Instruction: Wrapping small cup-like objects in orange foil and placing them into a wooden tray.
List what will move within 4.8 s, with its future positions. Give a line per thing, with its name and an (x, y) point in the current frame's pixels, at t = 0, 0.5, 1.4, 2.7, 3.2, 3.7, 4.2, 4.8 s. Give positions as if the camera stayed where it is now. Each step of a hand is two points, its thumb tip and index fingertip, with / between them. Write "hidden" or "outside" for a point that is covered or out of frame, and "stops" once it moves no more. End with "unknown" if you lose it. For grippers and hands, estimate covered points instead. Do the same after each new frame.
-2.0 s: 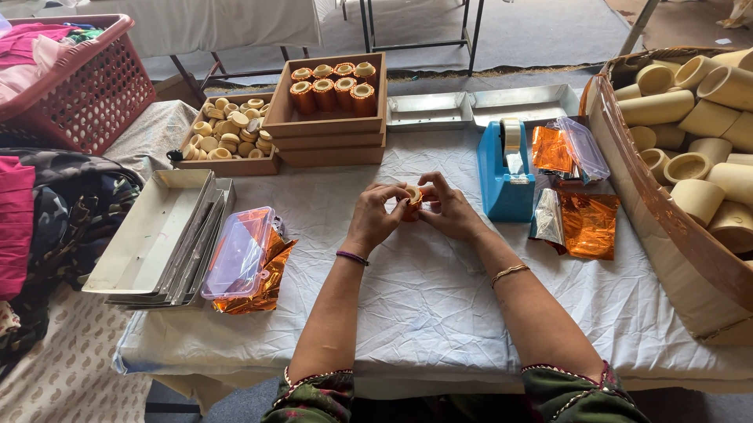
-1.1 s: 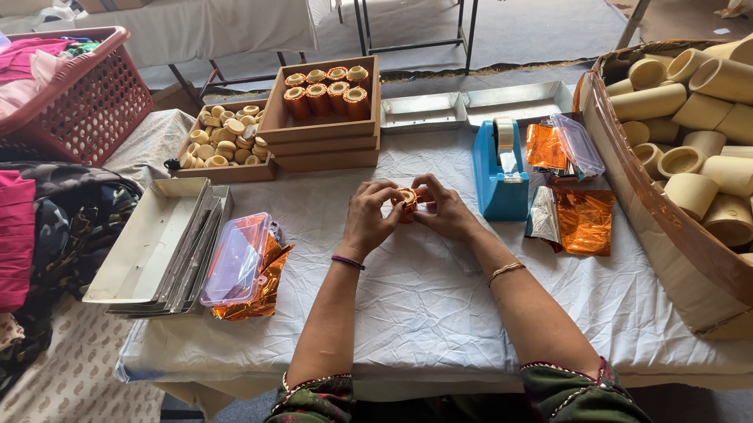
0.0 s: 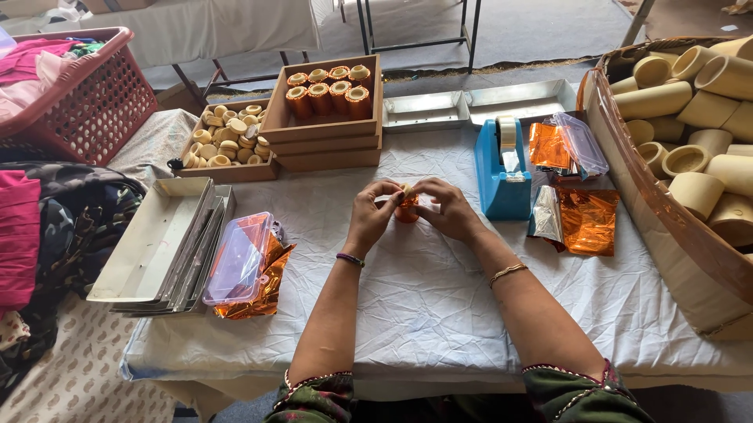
small cream round cap: (405, 189) (403, 188) (378, 177) (401, 186) (403, 189) (406, 194) stops
left hand: (402, 195)/(404, 194) (398, 189)/(402, 189) (369, 178)/(374, 179) (395, 187)/(395, 188) (398, 191)/(398, 191) (404, 203)/(404, 202) (405, 206)/(410, 199) (408, 215)/(412, 199)
right hand: (410, 210)/(408, 198) (410, 209)/(405, 197) (402, 220)/(395, 198) (408, 218)/(405, 187) (405, 216)/(406, 192) (406, 213)/(409, 180) (409, 210)/(407, 188) (407, 211)/(408, 190)

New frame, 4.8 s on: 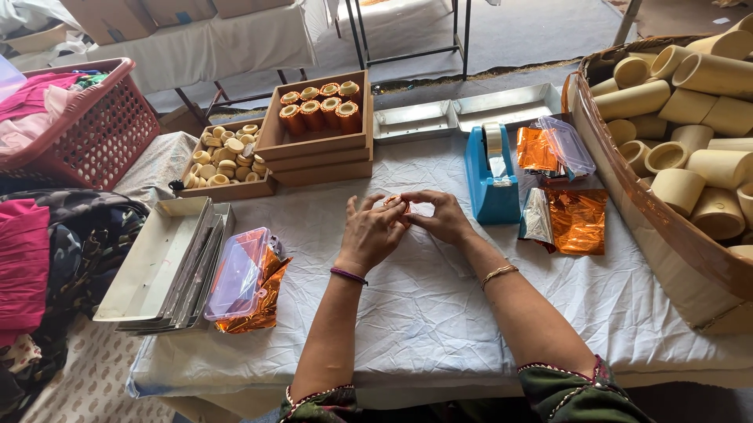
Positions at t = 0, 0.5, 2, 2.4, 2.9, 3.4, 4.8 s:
orange foil-wrapped cup: (399, 211) (397, 214) (289, 121) (274, 129) (272, 129) stops
small cream round cap: (398, 205) (397, 205) (286, 114) (272, 122) (270, 123) stops
left hand: (402, 222)/(404, 205) (385, 216)/(394, 213) (382, 222)/(385, 206) (391, 221)/(386, 214) (399, 231)/(395, 221) (390, 223)/(392, 208) (362, 218)/(402, 221)
right hand: (401, 218)/(401, 197) (403, 219)/(400, 196) (297, 132)/(304, 102) (283, 139)/(294, 117) (282, 144)/(296, 121) (353, 109)/(363, 88) (419, 219)/(413, 191)

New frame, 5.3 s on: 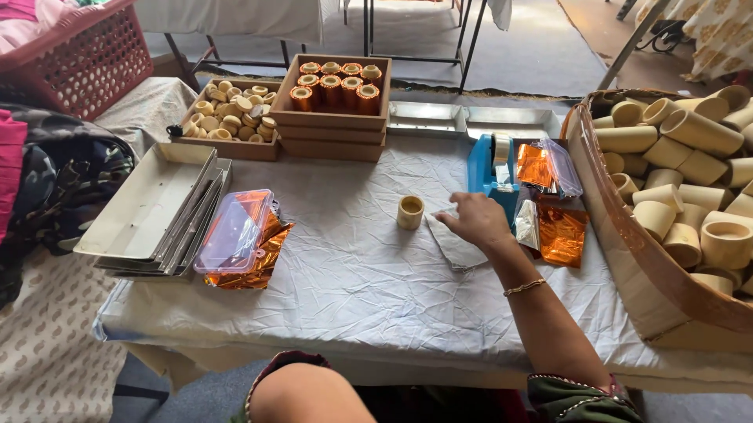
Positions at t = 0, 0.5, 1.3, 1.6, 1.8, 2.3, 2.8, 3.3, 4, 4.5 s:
bare bamboo cup: (409, 213) (409, 213) (415, 207) (416, 198) (416, 199) (413, 197) (415, 197) (411, 192) (415, 193) (418, 194)
grey-white sandpaper sheet: (455, 241) (449, 239) (443, 219) (437, 206) (426, 194) (422, 185) (416, 181) (424, 183) (427, 180) (431, 184)
right hand: (431, 216)/(449, 201) (440, 221)/(457, 217) (457, 195)/(460, 194) (453, 189)/(449, 187) (426, 200)/(426, 177) (424, 195)/(427, 184) (414, 212)/(416, 178) (410, 193)/(419, 165) (416, 206)/(426, 169) (424, 211)/(431, 170)

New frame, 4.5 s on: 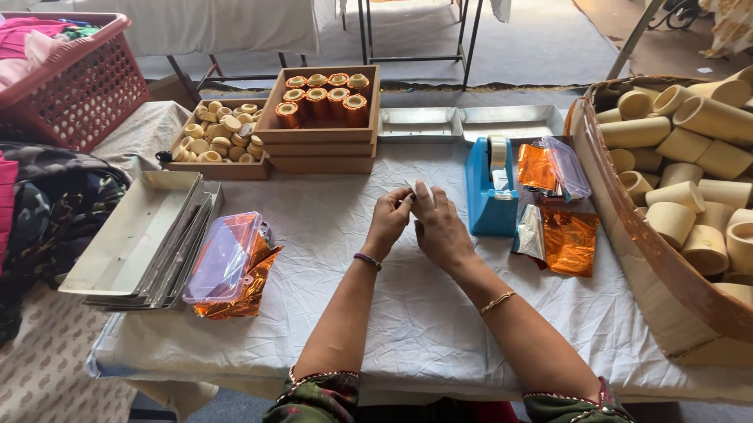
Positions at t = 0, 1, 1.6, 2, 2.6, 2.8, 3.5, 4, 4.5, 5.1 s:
bare bamboo cup: (413, 202) (413, 202) (416, 200) (417, 205) (417, 183) (400, 185) (419, 193) (422, 193) (410, 196) (414, 197)
grey-white sandpaper sheet: (421, 194) (415, 186) (417, 184) (416, 188) (430, 207) (427, 211) (437, 215) (441, 213) (432, 209) (436, 204)
left hand: (412, 197)/(420, 194) (413, 192)/(418, 193) (416, 191)/(419, 193) (418, 194)/(417, 198) (423, 196)/(419, 190) (401, 184)/(398, 182) (426, 195)/(420, 180) (429, 189)/(416, 176) (411, 181)/(413, 183) (421, 187)/(419, 192)
right hand: (417, 221)/(422, 179) (413, 217)/(421, 171) (411, 211)/(424, 170) (412, 218)/(422, 177) (422, 203)/(417, 186) (421, 198)/(418, 200) (436, 188)/(427, 191) (437, 184)/(426, 186) (426, 197)/(426, 198) (430, 188)/(430, 193)

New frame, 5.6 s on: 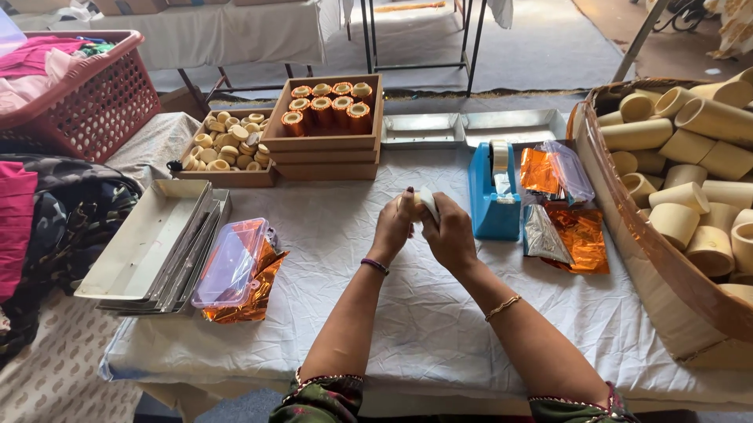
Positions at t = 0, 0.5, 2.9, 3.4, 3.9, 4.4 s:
bare bamboo cup: (413, 206) (420, 210) (421, 213) (433, 194) (427, 201) (411, 203)
grey-white sandpaper sheet: (427, 206) (434, 210) (437, 213) (450, 215) (441, 215) (426, 207)
right hand: (421, 202)/(430, 208) (429, 199)/(428, 207) (425, 200)/(428, 204) (453, 179)/(438, 183) (439, 188)/(433, 188) (419, 206)/(422, 201)

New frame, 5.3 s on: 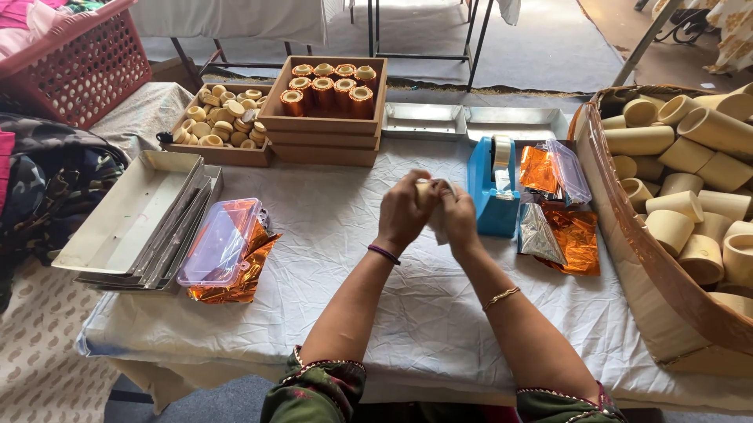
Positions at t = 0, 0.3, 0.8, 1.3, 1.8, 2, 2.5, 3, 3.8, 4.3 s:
grey-white sandpaper sheet: (441, 215) (428, 200) (434, 200) (448, 194) (463, 184) (417, 192) (422, 201) (427, 206) (434, 216) (434, 216)
left hand: (438, 188)/(430, 176) (405, 176)/(419, 184) (415, 181)/(427, 193) (434, 179)/(441, 179) (424, 178)/(424, 183) (411, 178)/(426, 183) (420, 174)/(420, 189) (419, 173)/(428, 186) (430, 184)/(437, 185) (429, 182)/(439, 187)
right hand: (445, 184)/(433, 191) (419, 197)/(425, 195) (430, 197)/(439, 198) (446, 183)/(444, 186) (458, 180)/(462, 173) (415, 201)/(421, 175) (430, 203)/(426, 170) (433, 188)/(431, 172) (443, 186)/(438, 174) (443, 186)/(437, 175)

